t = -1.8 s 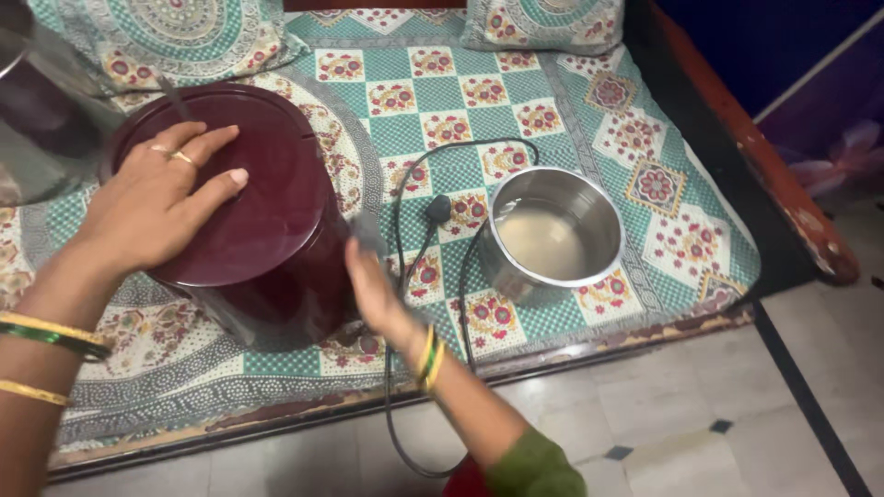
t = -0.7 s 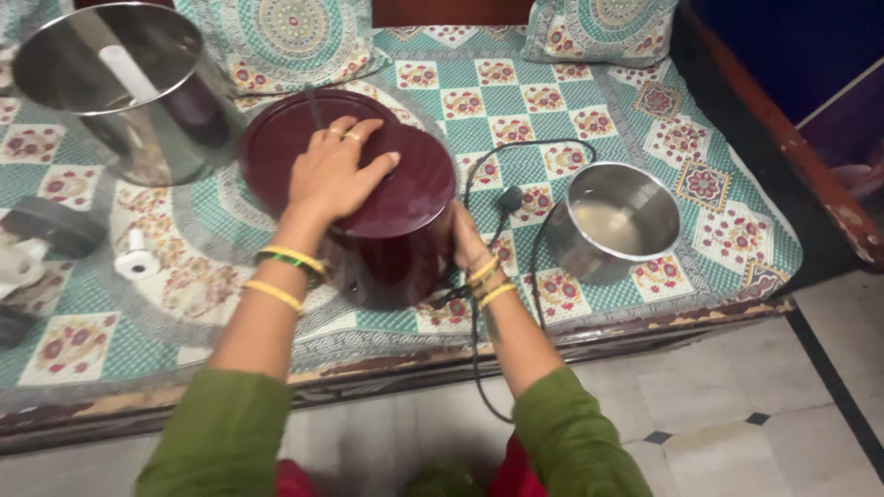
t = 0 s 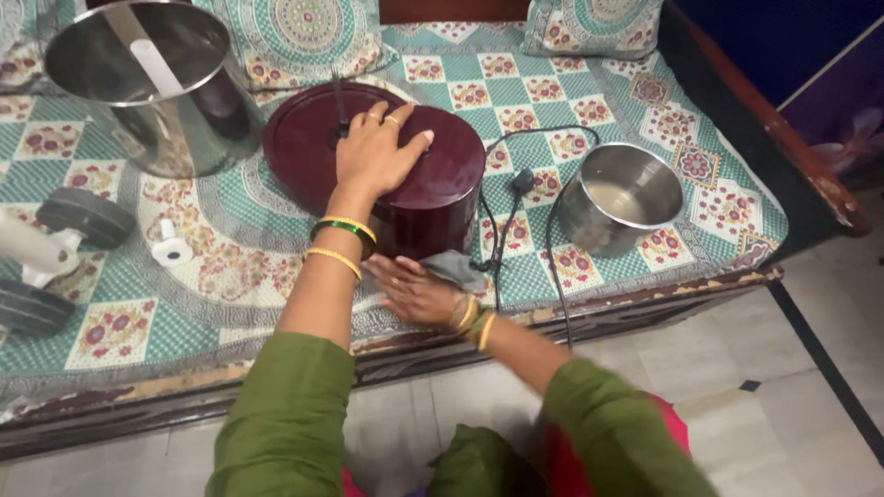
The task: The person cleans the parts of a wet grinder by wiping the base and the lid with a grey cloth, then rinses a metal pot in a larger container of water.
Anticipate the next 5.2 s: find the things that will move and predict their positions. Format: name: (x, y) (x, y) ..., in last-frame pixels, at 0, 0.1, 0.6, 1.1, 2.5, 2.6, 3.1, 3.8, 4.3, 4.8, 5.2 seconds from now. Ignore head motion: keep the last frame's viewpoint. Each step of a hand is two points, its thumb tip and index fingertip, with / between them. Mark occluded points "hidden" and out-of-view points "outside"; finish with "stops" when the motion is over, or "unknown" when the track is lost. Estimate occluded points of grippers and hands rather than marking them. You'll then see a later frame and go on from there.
grey cloth: (453, 271) (456, 270) (619, 154) (608, 220) (592, 207) (608, 201) (634, 164) (624, 174) (627, 156) (628, 162) (628, 169)
left hand: (429, 138)/(407, 106) (430, 136)/(409, 104) (431, 130)/(421, 107) (600, 171)/(610, 147) (598, 186)/(613, 151) (607, 181)/(615, 146) (622, 178)/(633, 129) (617, 190)/(631, 123) (611, 194)/(624, 113) (611, 192)/(623, 116) (633, 185)/(615, 117)
right hand: (385, 303)/(374, 273) (408, 297)/(385, 277) (657, 128)/(645, 117) (596, 207)/(593, 193) (589, 222)/(586, 222) (608, 213)/(601, 203) (659, 141)/(636, 141) (617, 184)/(612, 145) (634, 149)/(632, 178) (628, 150)/(635, 181) (642, 145)/(623, 159)

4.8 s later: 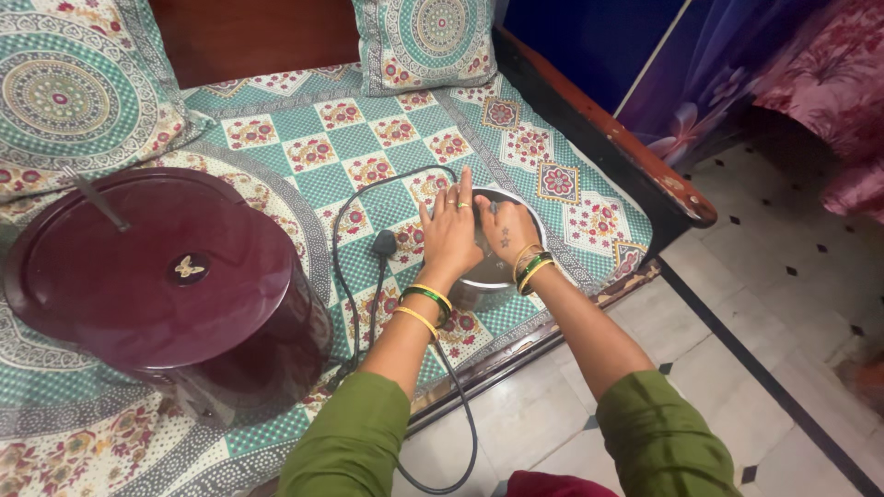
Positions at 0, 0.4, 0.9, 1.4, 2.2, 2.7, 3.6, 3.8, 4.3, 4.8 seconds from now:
grey cloth: (481, 210) (482, 217) (486, 212) (477, 208) (508, 204) (229, 206) (171, 282) (195, 217) (145, 361) (257, 299)
left hand: (472, 243)/(463, 168) (490, 234)/(455, 169) (477, 235)/(456, 168) (478, 247)/(456, 165) (436, 211)/(431, 177) (215, 217)/(197, 159) (132, 167)/(179, 150) (124, 158)/(160, 153) (63, 162)/(173, 149) (4, 240)/(25, 229)
right hand: (478, 198)/(494, 225) (489, 190)/(478, 203) (471, 224)/(473, 209) (483, 189)/(496, 215) (492, 197)/(499, 194) (185, 245)/(218, 199) (155, 331)/(160, 316) (213, 228)/(193, 208) (183, 395)/(117, 387) (271, 321)/(261, 282)

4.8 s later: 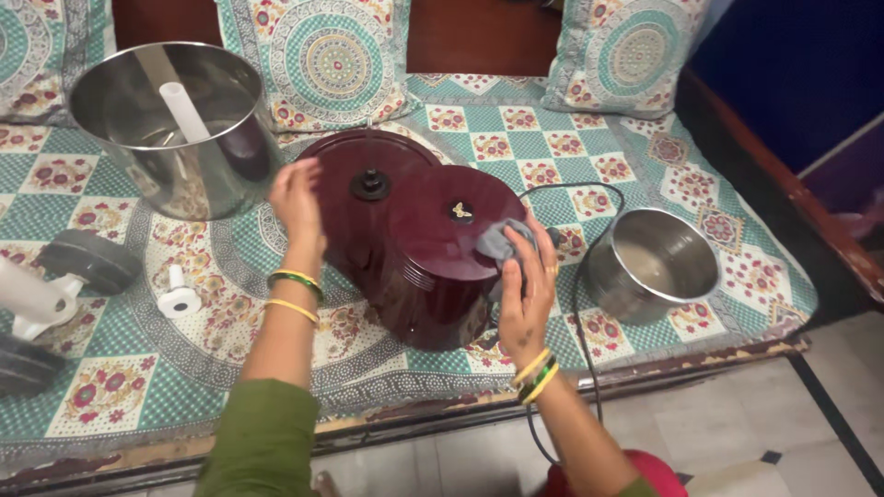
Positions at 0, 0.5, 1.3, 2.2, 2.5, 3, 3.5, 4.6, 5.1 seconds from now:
grey cloth: (503, 242) (483, 247) (580, 202) (585, 226) (442, 301) (380, 320) (363, 315) (288, 234) (291, 270)
maroon wet grinder base: (410, 237) (401, 247) (437, 224) (433, 245) stops
left hand: (304, 166)/(313, 162) (301, 186)/(278, 205) (301, 168)/(289, 177) (276, 309)/(242, 302) (327, 240)/(293, 224) (307, 237)/(298, 233) (210, 258)/(251, 221) (202, 261)/(247, 227) (212, 257)/(255, 224)
right hand: (511, 261)/(507, 231) (459, 277)/(488, 237) (527, 250)/(581, 203) (585, 246)/(592, 213) (467, 298)/(448, 281) (342, 336)/(320, 313) (358, 341)/(341, 305) (283, 260)/(288, 232) (296, 290)/(292, 265)

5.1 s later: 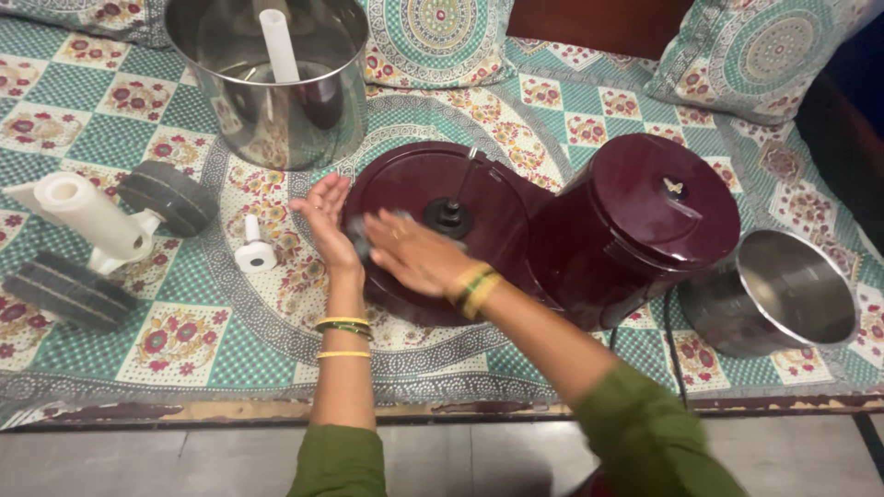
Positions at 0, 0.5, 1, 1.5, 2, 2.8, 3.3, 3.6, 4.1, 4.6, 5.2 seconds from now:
grey cloth: (370, 232) (422, 293) (372, 221) (394, 274) (363, 233) (386, 266) (363, 202) (422, 290) (358, 219) (356, 216) (344, 193)
left hand: (292, 205)/(334, 175) (302, 201)/(337, 178) (303, 201)/(340, 182) (277, 208)/(335, 173) (273, 211)/(324, 168) (289, 204)/(339, 171) (295, 203)/(343, 169) (310, 204)/(351, 173) (307, 203)/(345, 172) (305, 202)/(323, 170) (303, 197)/(322, 167)
right hand: (375, 256)/(370, 227) (446, 322)/(426, 286) (369, 267)/(369, 221) (406, 316)/(384, 270) (381, 272)/(365, 238) (419, 286)/(401, 280) (391, 220)/(369, 211) (462, 301)/(432, 296) (387, 238)/(375, 230) (372, 236)/(357, 223) (367, 199)/(364, 191)

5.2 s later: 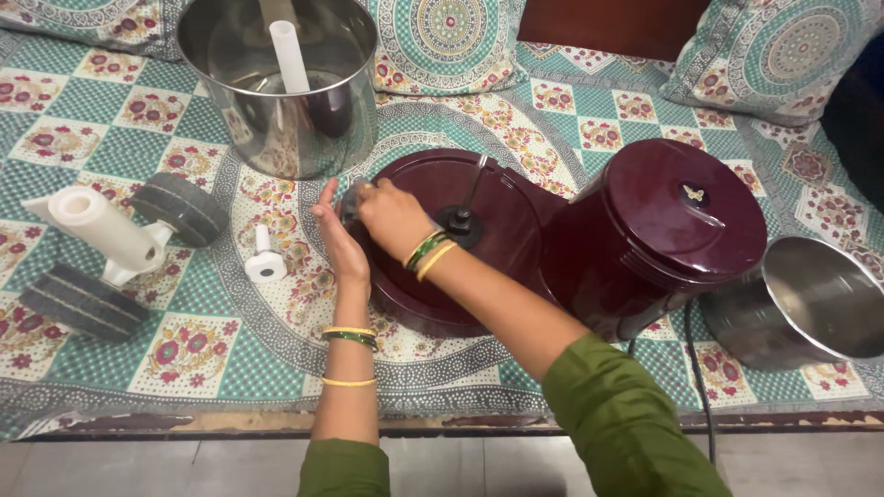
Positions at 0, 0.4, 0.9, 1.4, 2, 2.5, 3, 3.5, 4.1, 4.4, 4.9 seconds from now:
grey cloth: (354, 204) (440, 182) (352, 202) (379, 185) (372, 205) (410, 281) (382, 186) (468, 302) (454, 266) (489, 216) (479, 241)
left hand: (311, 210)/(331, 178) (312, 209)/(328, 180) (314, 210)/(330, 183) (317, 211)/(338, 185) (327, 209)/(348, 187) (323, 210)/(345, 188) (318, 206)/(344, 185) (321, 208)/(350, 189) (421, 207)/(398, 190) (416, 209)/(399, 200) (411, 205)/(397, 209)
right hand: (376, 210)/(373, 202) (411, 148)/(414, 150) (381, 200)/(372, 194) (388, 211)/(385, 191) (392, 214)/(395, 213) (428, 298)/(410, 288) (397, 198)/(384, 184) (476, 298)/(470, 297) (473, 293)/(463, 271) (489, 246)/(486, 217) (459, 289)/(437, 265)

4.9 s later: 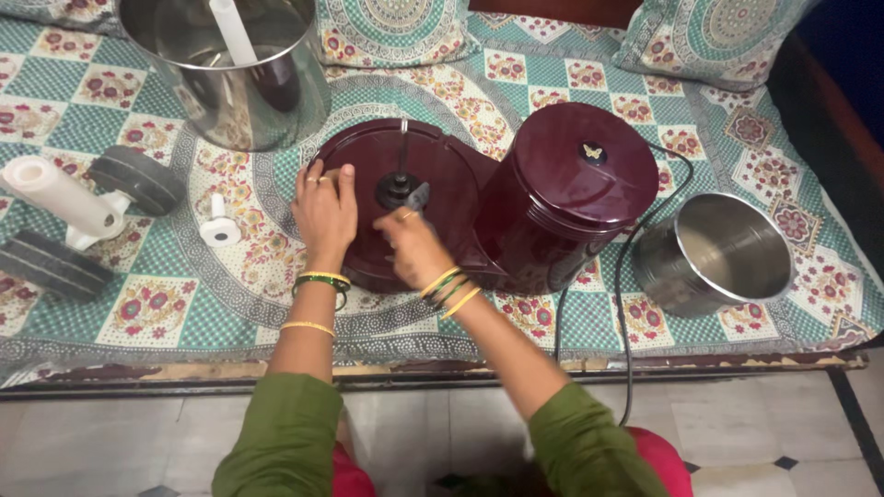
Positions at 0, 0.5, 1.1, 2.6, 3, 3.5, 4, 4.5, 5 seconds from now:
grey cloth: (416, 202) (376, 239) (412, 247) (362, 243) (454, 272) (454, 228) (473, 245) (489, 248) (514, 288)
left hand: (349, 168)/(340, 174) (346, 167)/(338, 175) (333, 164)/(336, 177) stops
right hand: (399, 247)/(377, 225) (389, 267)/(386, 259) (413, 279)/(402, 268) (381, 288)/(354, 258) (488, 303)/(471, 284) (469, 276)/(459, 241) (487, 283)/(477, 264) (508, 285)/(496, 263) (549, 299)/(537, 281)

